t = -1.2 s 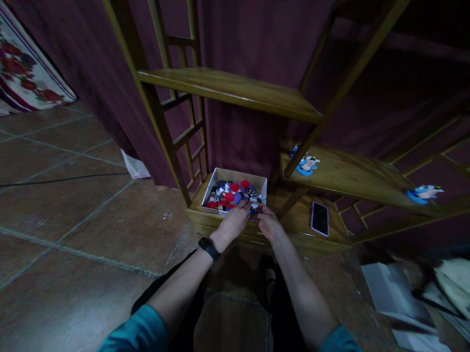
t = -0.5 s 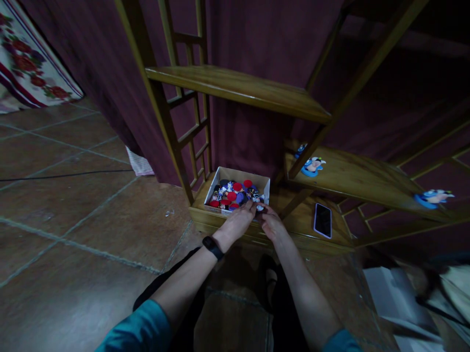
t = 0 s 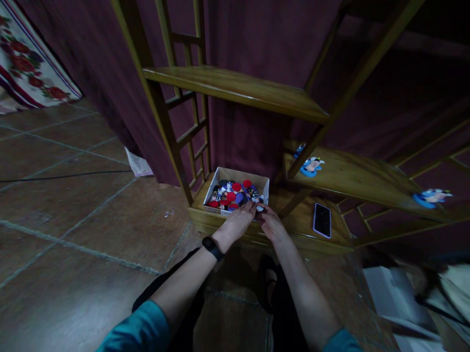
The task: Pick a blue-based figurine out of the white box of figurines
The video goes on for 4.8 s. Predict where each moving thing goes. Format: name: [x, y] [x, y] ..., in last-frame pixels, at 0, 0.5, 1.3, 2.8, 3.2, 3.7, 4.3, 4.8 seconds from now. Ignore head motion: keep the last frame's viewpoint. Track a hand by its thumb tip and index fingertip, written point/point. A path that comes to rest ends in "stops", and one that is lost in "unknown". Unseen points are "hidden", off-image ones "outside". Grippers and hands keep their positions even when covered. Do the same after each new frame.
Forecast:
blue-based figurine: [258, 208] [254, 208] [253, 204] [281, 218] [306, 235] [341, 238] [353, 245] [343, 251]
left hand: [247, 216]/[259, 206] [251, 214]/[256, 206] [253, 208]/[252, 203] [286, 238]/[273, 217] [311, 256]/[297, 231] [342, 257]/[327, 229] [366, 271]/[350, 242] [340, 268]/[338, 245]
right hand: [257, 216]/[258, 205] [257, 213]/[257, 206] [258, 209]/[258, 202] [295, 241]/[285, 219] [321, 258]/[308, 230] [364, 264]/[347, 229] [379, 272]/[354, 239] [366, 281]/[353, 252]

